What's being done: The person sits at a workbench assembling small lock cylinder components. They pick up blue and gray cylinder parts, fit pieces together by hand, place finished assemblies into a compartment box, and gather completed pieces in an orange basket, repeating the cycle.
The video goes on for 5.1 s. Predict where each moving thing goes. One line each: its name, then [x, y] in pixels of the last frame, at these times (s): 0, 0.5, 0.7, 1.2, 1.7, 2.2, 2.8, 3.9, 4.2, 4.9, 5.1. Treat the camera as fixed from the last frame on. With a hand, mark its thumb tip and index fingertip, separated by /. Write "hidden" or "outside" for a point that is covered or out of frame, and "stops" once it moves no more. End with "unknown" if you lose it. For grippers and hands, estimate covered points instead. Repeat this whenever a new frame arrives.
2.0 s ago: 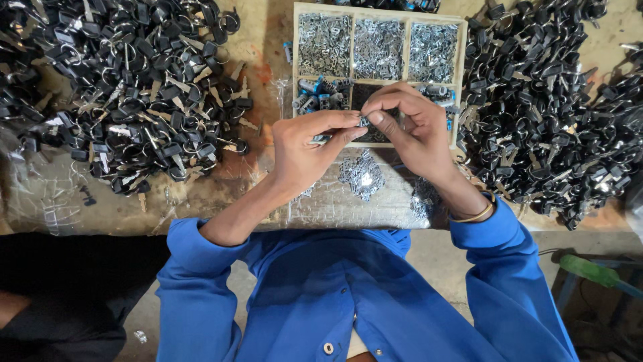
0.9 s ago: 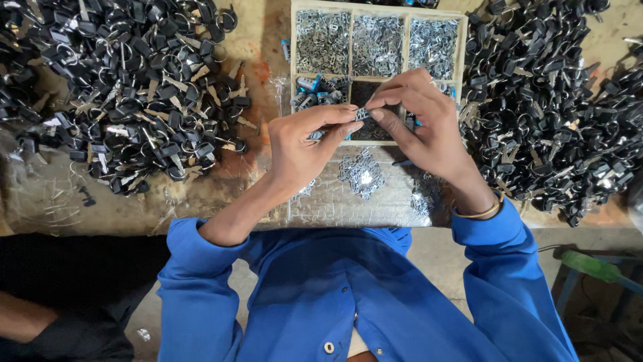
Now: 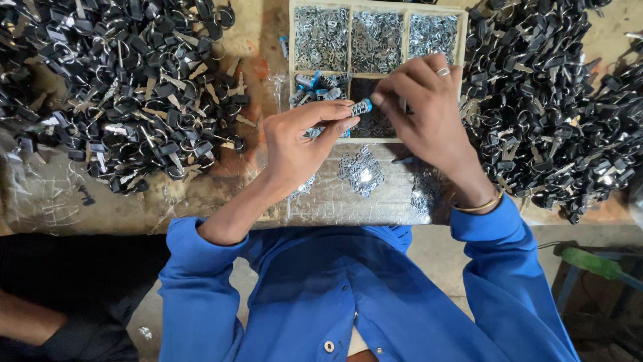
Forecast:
gray lock cylinder with blue cap: [361, 108] [363, 113] [362, 115] [363, 116] [365, 117] [369, 123] [371, 129] [347, 241] [347, 235] stops
left hand: [349, 119]/[345, 108] [351, 122]/[350, 110] [352, 123]/[350, 112] [354, 126]/[350, 115] [355, 126]/[353, 117] [360, 132]/[358, 122] [361, 136]/[357, 125] [342, 250]/[341, 236] [342, 246]/[339, 232] stops
right hand: [378, 98]/[384, 93] [375, 110]/[373, 99] [378, 117]/[372, 108] [378, 120]/[366, 104] [378, 124]/[364, 104] [380, 121]/[374, 108] [410, 143]/[410, 133] [364, 243]/[370, 226] [372, 247]/[369, 237] [357, 240]/[364, 230] [359, 240]/[360, 229]

